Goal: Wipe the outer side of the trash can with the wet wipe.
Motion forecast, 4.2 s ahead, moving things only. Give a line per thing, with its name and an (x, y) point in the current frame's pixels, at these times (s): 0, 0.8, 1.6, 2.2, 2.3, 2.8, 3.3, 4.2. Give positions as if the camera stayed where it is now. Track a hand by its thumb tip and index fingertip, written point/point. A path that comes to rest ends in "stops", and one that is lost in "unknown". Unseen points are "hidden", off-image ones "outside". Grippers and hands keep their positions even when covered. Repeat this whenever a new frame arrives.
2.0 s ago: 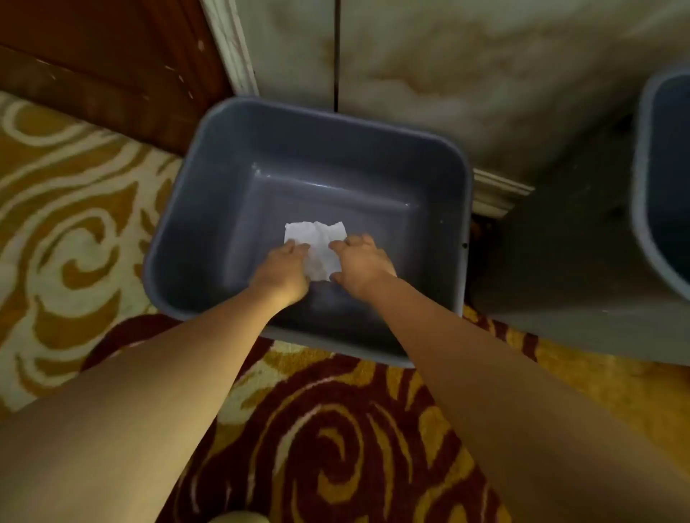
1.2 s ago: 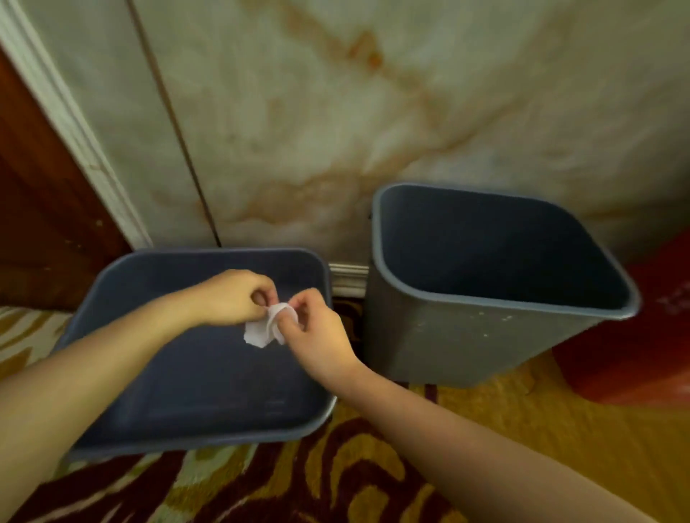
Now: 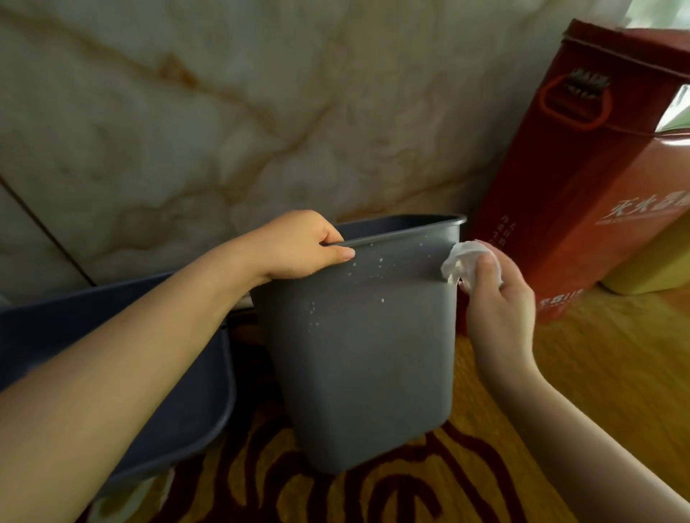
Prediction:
white wet wipe: (467, 264) (386, 240) (417, 267) (405, 335) (444, 380) (386, 246) (480, 344) (451, 436)
gray plastic trash can: (367, 340) (363, 357) (374, 332) (371, 323) (372, 324) (379, 325) (366, 321) (364, 318)
left hand: (354, 248)/(335, 270) (334, 235)/(335, 269) (338, 229)/(329, 247) (343, 233)/(334, 242) (342, 234)/(333, 240) (349, 236)/(341, 270) (364, 236)/(353, 261) (368, 244)/(360, 260)
right hand: (485, 253)/(448, 255) (373, 251)/(395, 222) (424, 262)/(420, 250) (389, 362)/(399, 328) (426, 401)/(435, 370) (367, 251)/(371, 230) (485, 354)/(472, 347) (430, 459)/(446, 423)

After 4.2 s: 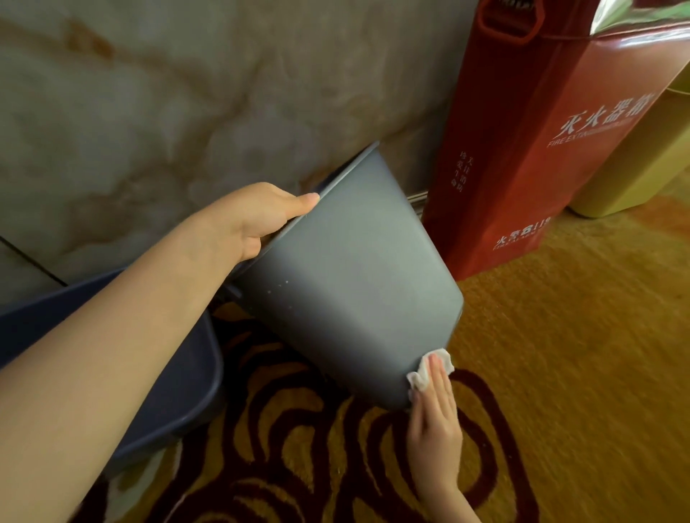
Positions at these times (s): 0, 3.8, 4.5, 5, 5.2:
white wet wipe: (430, 368) (427, 260) (279, 213) (463, 238) (337, 170)
gray plastic trash can: (350, 280) (342, 282) (355, 265) (348, 262) (349, 267)
left hand: (319, 196)/(317, 215) (333, 152)/(346, 158) (259, 186)/(293, 206) (275, 194)/(298, 195) (275, 203)/(298, 201)
right hand: (413, 391)/(424, 357) (426, 276)/(436, 244) (284, 245)/(269, 218) (467, 251)/(460, 232) (346, 192)/(327, 166)

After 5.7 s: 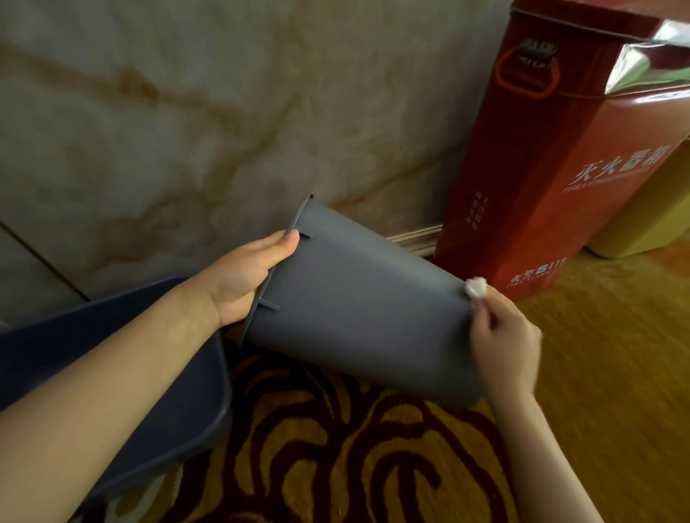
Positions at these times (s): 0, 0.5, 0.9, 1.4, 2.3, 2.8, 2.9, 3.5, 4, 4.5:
white wet wipe: (475, 288) (344, 303) (508, 367) (487, 371) (407, 352) (380, 239) (348, 229) (328, 294) (440, 320) (336, 234)
gray plastic trash can: (361, 304) (379, 299) (375, 296) (372, 293) (339, 334) (350, 323) stops
left hand: (298, 232)/(324, 236) (310, 217)/(329, 223) (308, 215)/(328, 223) (303, 214)/(319, 223) (305, 214)/(326, 261) (311, 246)/(333, 258) (309, 247)/(330, 258) (303, 243)/(321, 256) (324, 252)/(331, 250) (313, 251)/(333, 252)
right hand: (480, 301)/(474, 282) (341, 336)/(333, 298) (504, 374)/(491, 370) (485, 382)/(492, 354) (402, 387)/(404, 339) (382, 250)/(362, 255) (354, 244)/(344, 238) (324, 315)/(325, 287) (443, 322)/(424, 329) (340, 239)/(336, 222)

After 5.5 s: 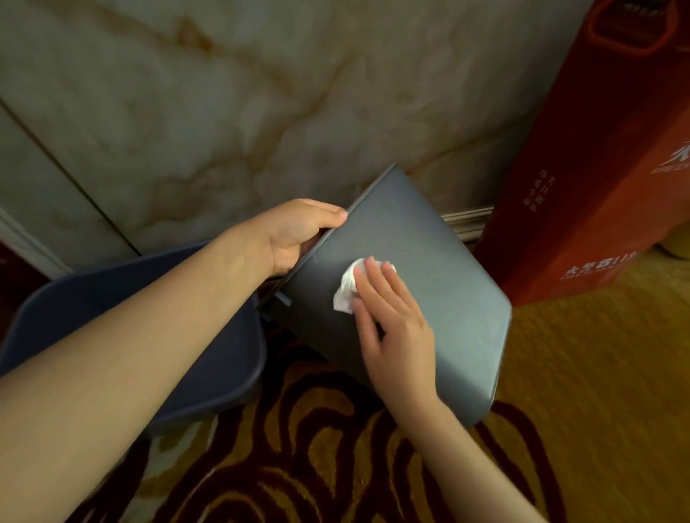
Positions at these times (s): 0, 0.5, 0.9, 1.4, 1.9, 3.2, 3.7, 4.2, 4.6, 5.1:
white wet wipe: (356, 285) (404, 306) (402, 268) (511, 325) (458, 245) (418, 188) (511, 300) (365, 170) (402, 238) (450, 191)
gray plastic trash can: (390, 293) (399, 287) (403, 289) (401, 294) (391, 292) (375, 300) (395, 265) (383, 269) (372, 273) (429, 265)
left hand: (346, 219)/(356, 219) (361, 221)/(363, 216) (364, 222)/(362, 217) (361, 221)/(364, 221) (397, 187)/(395, 196) (441, 119)/(415, 167) (390, 135)/(365, 176) (348, 147)/(375, 171) (346, 154)/(351, 177) (352, 191)/(377, 205)
right hand: (357, 298)/(357, 263) (408, 321)/(413, 292) (407, 282)/(406, 252) (517, 333)/(512, 323) (465, 250)/(454, 249) (432, 199)/(430, 172) (519, 306)/(504, 302) (373, 181)/(368, 165) (406, 250)/(401, 231) (452, 204)/(443, 189)

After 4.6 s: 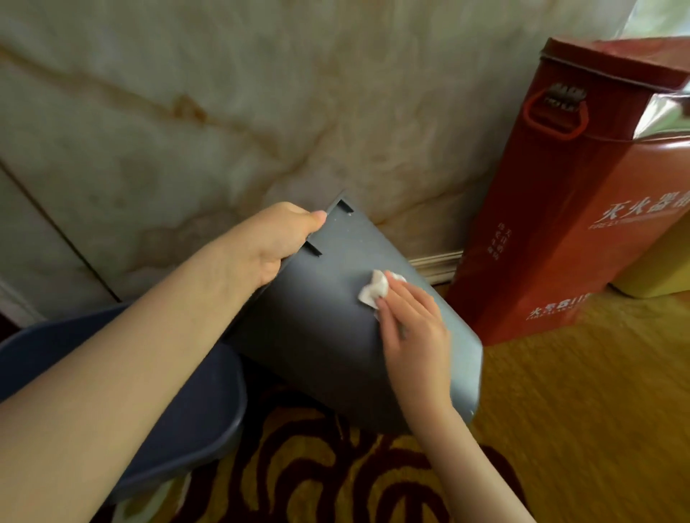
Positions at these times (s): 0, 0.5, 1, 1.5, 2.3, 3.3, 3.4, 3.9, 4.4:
white wet wipe: (376, 289) (418, 248) (332, 258) (437, 309) (526, 417) (445, 318) (477, 359) (487, 392) (484, 429)
gray plastic trash can: (350, 321) (400, 314) (386, 329) (385, 326) (386, 325) (396, 339) (390, 350) (401, 349) (408, 353)
left hand: (325, 214)/(330, 233) (331, 246)/(353, 259) (315, 251)/(332, 252) (313, 261)/(325, 253) (313, 258)/(323, 254) (337, 266)/(353, 270) (346, 246)/(360, 271) (369, 263)/(361, 288) (376, 286)/(375, 294)
right hand: (380, 301)/(376, 282) (419, 260)/(411, 246) (340, 264)/(343, 247) (438, 324)/(453, 292) (527, 424)/(512, 413) (454, 340)/(455, 307) (480, 378)/(484, 348) (490, 415)/(496, 385) (487, 446)/(494, 419)

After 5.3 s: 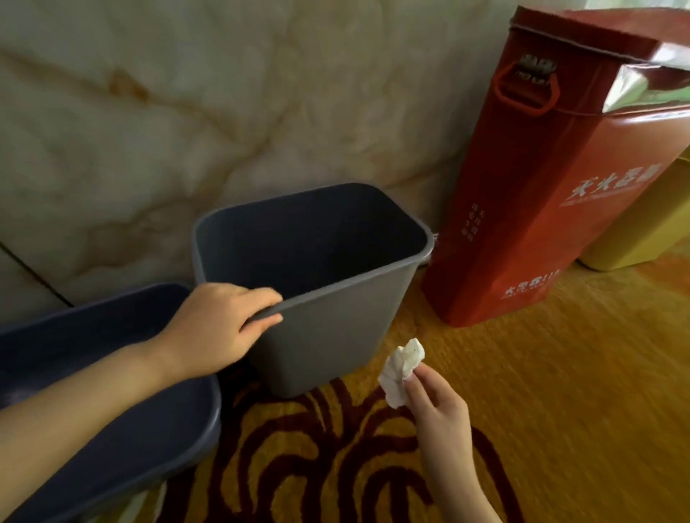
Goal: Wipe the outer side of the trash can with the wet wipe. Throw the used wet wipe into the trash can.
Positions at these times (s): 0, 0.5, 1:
white wet wipe: (400, 371) (361, 256) (276, 290)
gray plastic trash can: (315, 289) (316, 284) (311, 260)
left hand: (291, 317)/(278, 311) (285, 382)/(272, 395) (245, 259)/(247, 266)
right hand: (406, 371)/(394, 362) (368, 265)/(356, 262) (311, 257)/(312, 242)

